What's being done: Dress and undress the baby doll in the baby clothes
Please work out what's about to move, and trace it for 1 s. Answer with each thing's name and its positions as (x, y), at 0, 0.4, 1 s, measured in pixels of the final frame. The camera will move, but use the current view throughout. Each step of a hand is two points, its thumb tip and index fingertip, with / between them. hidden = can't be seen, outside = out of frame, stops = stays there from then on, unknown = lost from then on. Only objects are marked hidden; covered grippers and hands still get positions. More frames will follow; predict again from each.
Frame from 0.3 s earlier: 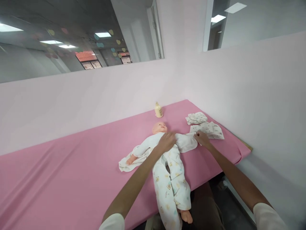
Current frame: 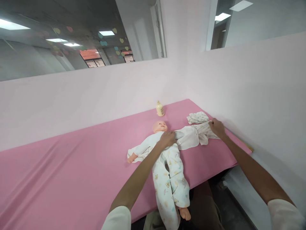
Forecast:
cream printed baby shirt: (191, 137) (194, 137) (189, 145)
left hand: (176, 140)/(175, 137) (177, 140)/(177, 136) (190, 142)/(189, 138)
right hand: (211, 123)/(211, 125) (208, 127)/(210, 126) (198, 137)/(198, 138)

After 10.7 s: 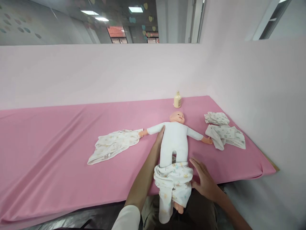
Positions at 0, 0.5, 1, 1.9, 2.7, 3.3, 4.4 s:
baby pants with bear print: (173, 183) (173, 184) (172, 189) (173, 198) (174, 214) (179, 166) (199, 120)
right hand: (193, 179)/(190, 160) (189, 177)/(185, 166) (183, 228)/(183, 174) (178, 212)/(181, 184) (180, 222)/(175, 195) (214, 176)/(193, 146) (210, 89)/(219, 63)

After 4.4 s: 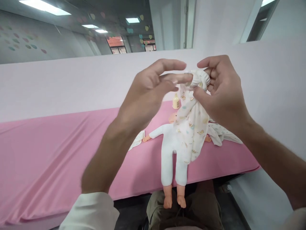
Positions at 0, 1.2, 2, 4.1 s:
baby pants with bear print: (193, 116) (172, 164) (130, 119) (130, 119)
white printed baby shirt: (222, 134) (222, 134) (222, 134) (187, 134)
left hand: (174, 81)/(181, 65) (173, 157)/(166, 138) (133, 121)/(131, 122) unknown
right hand: (195, 88)/(198, 68) (174, 151)/(171, 147) (200, 160)/(198, 157) (198, 130)/(194, 126)

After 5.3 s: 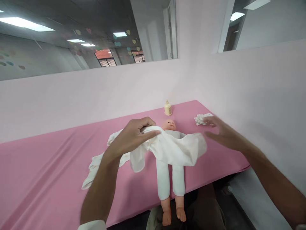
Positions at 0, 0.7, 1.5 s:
white printed baby shirt: (168, 147) (167, 159) (155, 183)
left hand: (160, 131)/(155, 133) (152, 146)/(144, 151) (107, 175)/(101, 181)
right hand: (204, 133)/(201, 123) (187, 142)/(187, 147) (204, 155)/(209, 160)

